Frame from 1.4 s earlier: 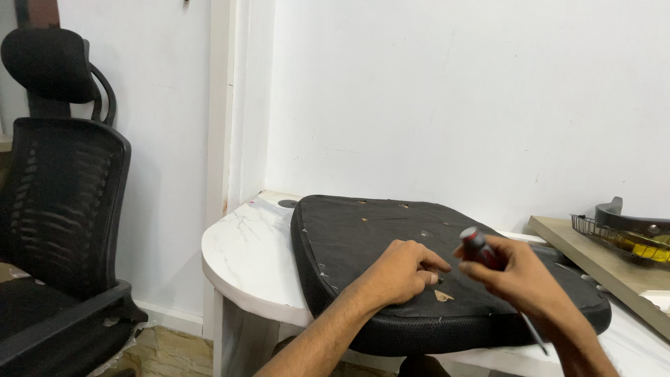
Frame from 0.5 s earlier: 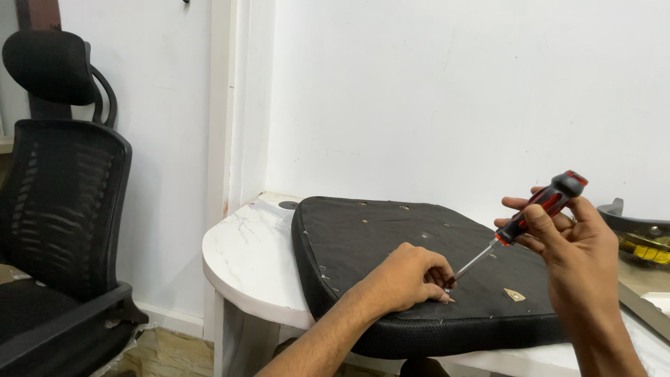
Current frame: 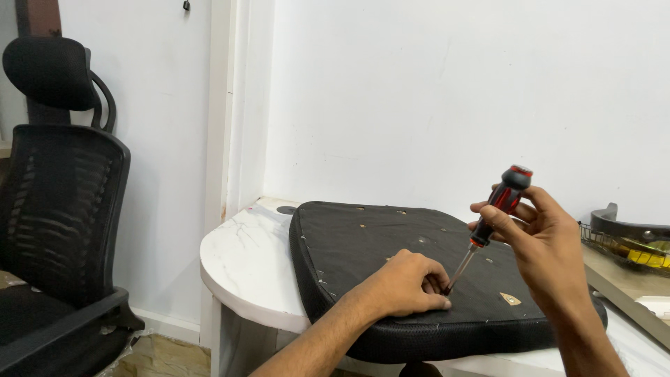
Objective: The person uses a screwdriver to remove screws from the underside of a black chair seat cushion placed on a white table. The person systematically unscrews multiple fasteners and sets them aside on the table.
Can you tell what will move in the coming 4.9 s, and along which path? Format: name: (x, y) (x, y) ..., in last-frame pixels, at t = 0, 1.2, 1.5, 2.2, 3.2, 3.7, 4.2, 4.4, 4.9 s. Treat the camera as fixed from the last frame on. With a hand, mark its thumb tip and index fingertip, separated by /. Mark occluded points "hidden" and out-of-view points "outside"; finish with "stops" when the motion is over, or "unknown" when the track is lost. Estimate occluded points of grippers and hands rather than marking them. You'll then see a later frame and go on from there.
red and black screwdriver: (487, 227) (469, 222) (468, 221) (481, 225) (484, 227) stops
right hand: (490, 209)/(496, 192) (462, 214)/(475, 204) (459, 215)/(468, 208) (471, 219)/(479, 212) (474, 222)/(480, 216) (480, 224)/(486, 218) (486, 226)/(486, 214) (485, 224)/(492, 218) (484, 226)/(483, 218)

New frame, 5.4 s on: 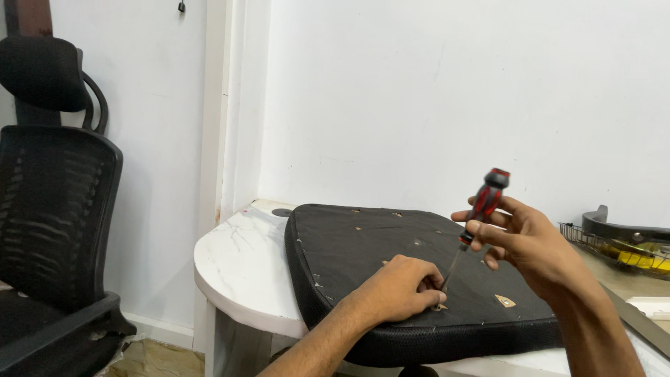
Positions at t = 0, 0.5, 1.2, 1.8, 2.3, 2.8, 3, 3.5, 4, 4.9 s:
red and black screwdriver: (472, 228) (481, 232) (479, 232) (481, 234) (479, 233) (482, 235) (481, 235) (485, 238) (475, 235) (481, 237)
right hand: (475, 226)/(474, 218) (471, 229)/(482, 221) (475, 226)/(480, 216) (474, 229)/(479, 216) (472, 235)/(478, 226) (475, 233)/(473, 221) (474, 229)/(479, 220) (475, 234)/(483, 229) (472, 238)/(474, 229) (474, 238)/(481, 228)

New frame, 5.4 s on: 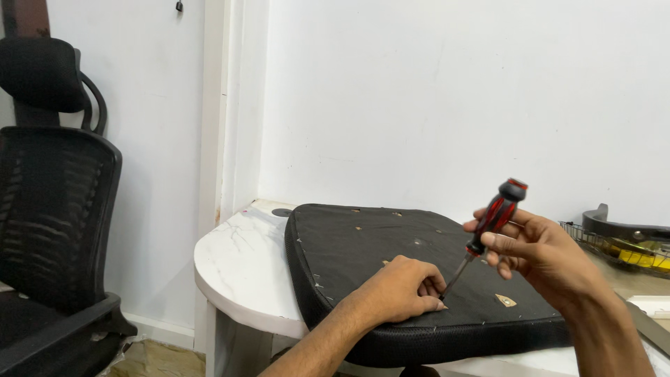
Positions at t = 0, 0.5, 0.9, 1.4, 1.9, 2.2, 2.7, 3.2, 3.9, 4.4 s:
right hand: (478, 236)/(477, 218) (479, 235)/(482, 228) (478, 240)/(477, 232) (479, 241)/(477, 228) (478, 238)/(482, 230) (481, 238)/(488, 232) (482, 243)/(483, 235) (480, 241)/(477, 227) (478, 242)/(473, 233) (478, 237)/(475, 224)

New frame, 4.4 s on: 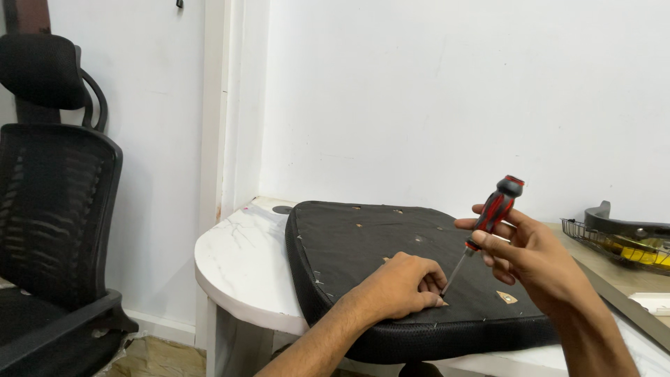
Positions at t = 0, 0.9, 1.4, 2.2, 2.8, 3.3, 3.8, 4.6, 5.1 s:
right hand: (479, 234)/(476, 221) (466, 236)/(474, 232) (467, 227)/(473, 220) (465, 232)/(478, 217) (471, 223)/(467, 207) (474, 235)/(469, 221) (472, 227)/(466, 207) (458, 238)/(474, 233) (480, 188)/(492, 219)

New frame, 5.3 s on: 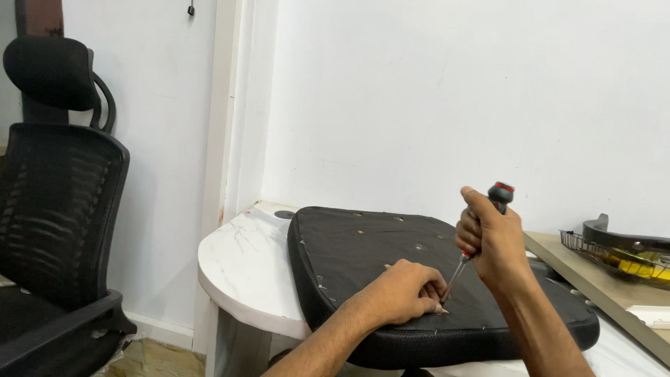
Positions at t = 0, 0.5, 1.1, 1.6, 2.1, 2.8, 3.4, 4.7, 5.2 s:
red and black screwdriver: (475, 242) (473, 240) (477, 242) (477, 241) (521, 256) (599, 306) (604, 306) (482, 314) (497, 318)
left hand: (442, 307)/(441, 297) (444, 309)/(442, 298) (441, 308)/(439, 298) (442, 310)/(433, 300) (443, 311)/(435, 306) (446, 294)/(435, 305) (447, 296)/(433, 304) (316, 238)/(293, 251) (306, 247)/(254, 244)
right hand: (467, 194)/(483, 217) (472, 199)/(472, 221) (485, 196)/(479, 218) (461, 209)/(480, 236) (523, 218)/(526, 234) (593, 335)/(618, 340) (597, 331)/(619, 338) (470, 309)/(468, 284) (478, 299)/(480, 286)

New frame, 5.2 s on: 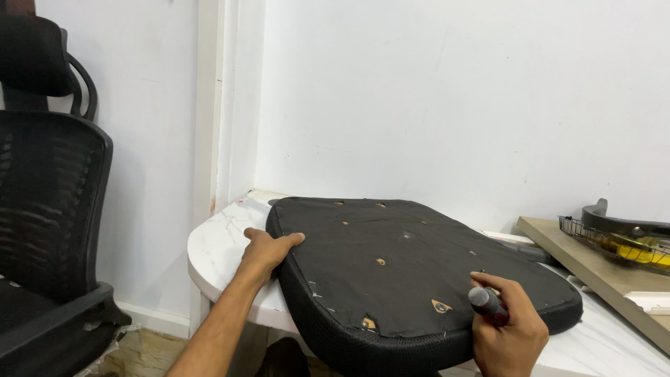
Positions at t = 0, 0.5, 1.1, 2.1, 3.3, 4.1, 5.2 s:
red and black screwdriver: (494, 309) (494, 287) (506, 275) (435, 257) (454, 214) stops
left hand: (300, 238)/(247, 236) (297, 246)/(275, 232) (369, 259)/(349, 239) (413, 271)/(408, 266) (415, 272)/(416, 270) stops
right hand: (476, 290)/(478, 277) (474, 286)/(470, 271) (484, 281)/(491, 271) (431, 269)/(428, 266) (455, 198)/(443, 190) (456, 209)/(453, 199) (453, 212)/(449, 199)

